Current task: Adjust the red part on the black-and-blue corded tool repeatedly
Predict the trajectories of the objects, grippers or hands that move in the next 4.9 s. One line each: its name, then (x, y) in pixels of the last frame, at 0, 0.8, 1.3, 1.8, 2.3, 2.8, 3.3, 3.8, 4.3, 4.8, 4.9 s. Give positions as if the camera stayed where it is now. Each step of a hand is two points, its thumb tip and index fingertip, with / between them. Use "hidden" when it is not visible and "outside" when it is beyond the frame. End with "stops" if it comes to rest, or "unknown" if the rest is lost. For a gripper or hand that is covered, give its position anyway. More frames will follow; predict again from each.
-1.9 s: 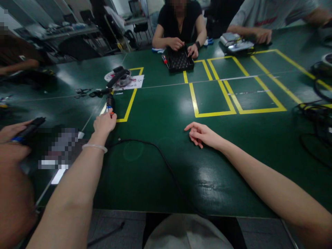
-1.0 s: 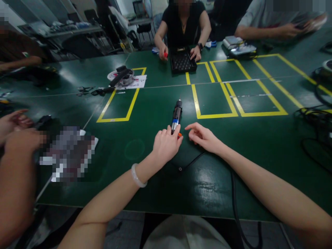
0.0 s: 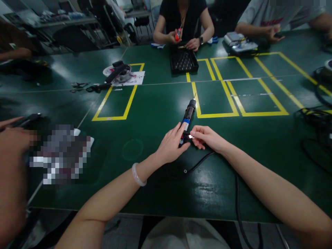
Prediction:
black-and-blue corded electric screwdriver: (187, 120) (187, 121) (187, 121) (187, 120) (187, 121) (186, 121) (167, 117) (121, 105) (116, 103) (119, 105) (124, 107)
left hand: (189, 143)/(186, 124) (189, 143)/(186, 123) (189, 143)/(186, 124) (190, 144)/(185, 124) (191, 142)/(188, 126) (189, 138)/(191, 125) (168, 133)/(171, 122) (128, 114)/(125, 108) (125, 113)/(112, 101) (126, 114)/(117, 104) (131, 117)/(122, 106)
right hand: (189, 132)/(195, 138) (190, 140)/(190, 139) (189, 143)/(191, 139) (188, 142)/(191, 138) (195, 143)/(190, 136) (198, 137)/(194, 132) (203, 133)/(199, 128) (203, 134)/(198, 129) stops

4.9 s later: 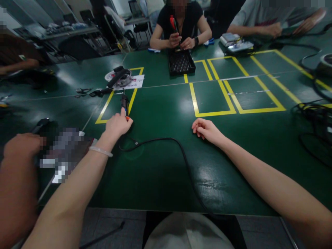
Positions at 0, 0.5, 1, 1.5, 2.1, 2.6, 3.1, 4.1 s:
black-and-blue corded electric screwdriver: (124, 109) (169, 119) (181, 120) stops
left hand: (131, 118)/(123, 109) (176, 134)/(170, 119) (190, 141)/(184, 121) (189, 140)/(184, 120) (188, 140)/(183, 121) (189, 140)/(183, 121) (189, 141)/(184, 121) (190, 140)/(188, 128)
right hand: (198, 131)/(193, 128) (191, 130)/(189, 128) (186, 133)/(189, 136) (187, 129)/(192, 134) (188, 137)/(188, 137) (188, 139)/(190, 135) (187, 139)/(190, 137) (188, 136)/(189, 136)

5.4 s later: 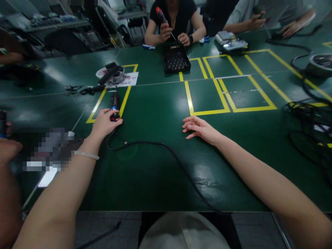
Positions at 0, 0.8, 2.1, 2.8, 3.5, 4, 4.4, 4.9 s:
black-and-blue corded electric screwdriver: (114, 108) (97, 106) (180, 116) stops
left hand: (121, 120)/(118, 112) (107, 116)/(95, 110) (182, 133)/(180, 118) (181, 138)/(178, 119) stops
right hand: (187, 127)/(185, 122) (186, 128)/(184, 126) (183, 134)/(181, 129) (181, 127)/(185, 131) (182, 126)/(186, 128) (183, 136)/(184, 132) stops

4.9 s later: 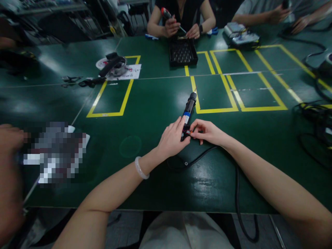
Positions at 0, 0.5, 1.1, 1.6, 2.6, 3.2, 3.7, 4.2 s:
black-and-blue corded electric screwdriver: (187, 114) (187, 114) (188, 114) (187, 114) (100, 97) (102, 99) (137, 108) (185, 111)
left hand: (189, 137)/(185, 117) (190, 136)/(187, 117) (191, 133)/(190, 119) (189, 135)/(190, 122) (117, 106)/(102, 98) (109, 107)/(100, 108) (144, 118)/(136, 113) (190, 129)/(185, 115)
right hand: (190, 136)/(192, 131) (190, 135)/(191, 130) (195, 133)/(192, 125) (199, 126)/(197, 120) (198, 124)/(196, 122) (197, 125)/(196, 124) (197, 124)/(195, 123) (190, 134)/(187, 127)

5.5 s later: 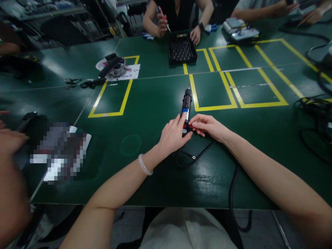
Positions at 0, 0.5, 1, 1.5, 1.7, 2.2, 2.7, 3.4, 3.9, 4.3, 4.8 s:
black-and-blue corded electric screwdriver: (186, 111) (185, 110) (186, 111) (186, 111) (185, 111) (186, 110) (174, 111) (111, 102) (106, 99) (103, 100) (128, 105)
left hand: (191, 132)/(186, 113) (190, 132)/(185, 113) (191, 132)/(186, 113) (191, 132)/(185, 113) (193, 132)/(188, 113) (194, 128)/(192, 119) (175, 130)/(177, 121) (121, 113)/(117, 109) (120, 108)/(110, 104) (117, 112)/(107, 102) (136, 115)/(134, 109)
right hand: (191, 125)/(191, 125) (191, 129)/(190, 126) (191, 131)/(194, 127) (193, 130)/(192, 124) (196, 130)/(190, 121) (198, 130)/(193, 120) (200, 125)/(196, 117) (199, 125)/(195, 119) (198, 124)/(195, 122) stops

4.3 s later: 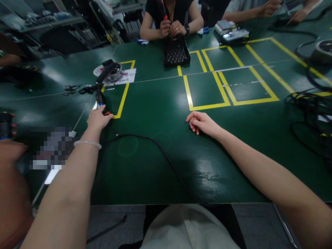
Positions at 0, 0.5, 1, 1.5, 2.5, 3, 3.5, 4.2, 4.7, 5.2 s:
black-and-blue corded electric screwdriver: (101, 104) (125, 108) (176, 110) (180, 110) (179, 110) (179, 109) (180, 110) (169, 111) (118, 107) (104, 104)
left hand: (115, 115)/(105, 106) (132, 117)/(131, 111) (184, 128)/(182, 115) (184, 132)/(183, 115) unknown
right hand: (191, 123)/(188, 121) (190, 122)/(187, 121) (184, 128)/(184, 124) (183, 121)/(188, 124) (184, 126)/(184, 127) (183, 129)/(186, 126) (185, 129)/(186, 123) (189, 125)/(188, 119) (189, 123)/(188, 121) (188, 123)/(188, 122)

